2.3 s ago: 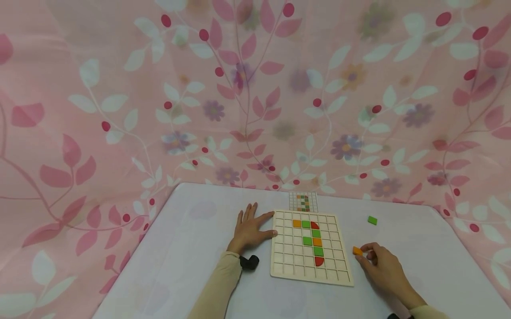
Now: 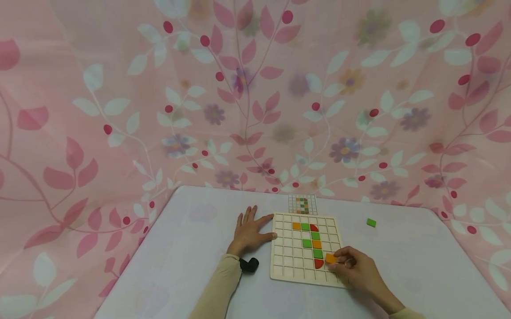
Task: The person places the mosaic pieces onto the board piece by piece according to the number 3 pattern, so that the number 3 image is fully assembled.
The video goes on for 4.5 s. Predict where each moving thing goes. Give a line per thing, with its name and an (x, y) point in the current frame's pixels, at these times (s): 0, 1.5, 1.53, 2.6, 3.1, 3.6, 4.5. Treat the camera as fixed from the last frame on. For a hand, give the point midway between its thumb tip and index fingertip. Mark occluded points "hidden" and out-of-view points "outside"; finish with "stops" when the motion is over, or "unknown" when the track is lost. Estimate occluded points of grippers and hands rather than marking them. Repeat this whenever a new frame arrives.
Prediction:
orange square mosaic tile: (331, 259) (311, 263) (311, 263) (307, 257) (352, 248) stops
right hand: (331, 264) (312, 267) (311, 267) (308, 262) (352, 253) (368, 239) (374, 227)

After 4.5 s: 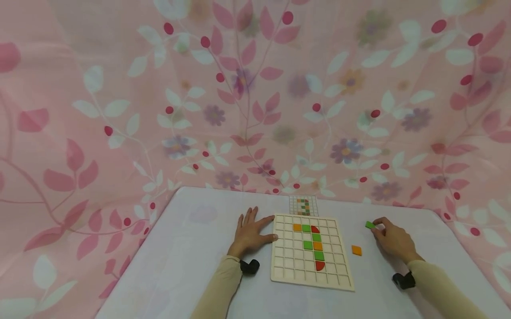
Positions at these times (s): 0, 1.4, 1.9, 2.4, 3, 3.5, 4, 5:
green square mosaic tile: (370, 225) (334, 241) (322, 253) (312, 264) stops
right hand: (376, 229) (337, 244) (324, 254) (314, 266) (312, 267) (311, 264) (338, 249) (357, 252)

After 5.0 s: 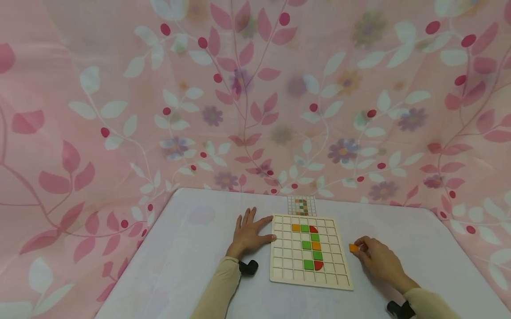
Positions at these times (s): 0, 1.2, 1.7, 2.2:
orange square mosaic tile: (354, 248) (328, 253) (311, 259) (300, 263)
right hand: (355, 251) (329, 255) (311, 263) (299, 266)

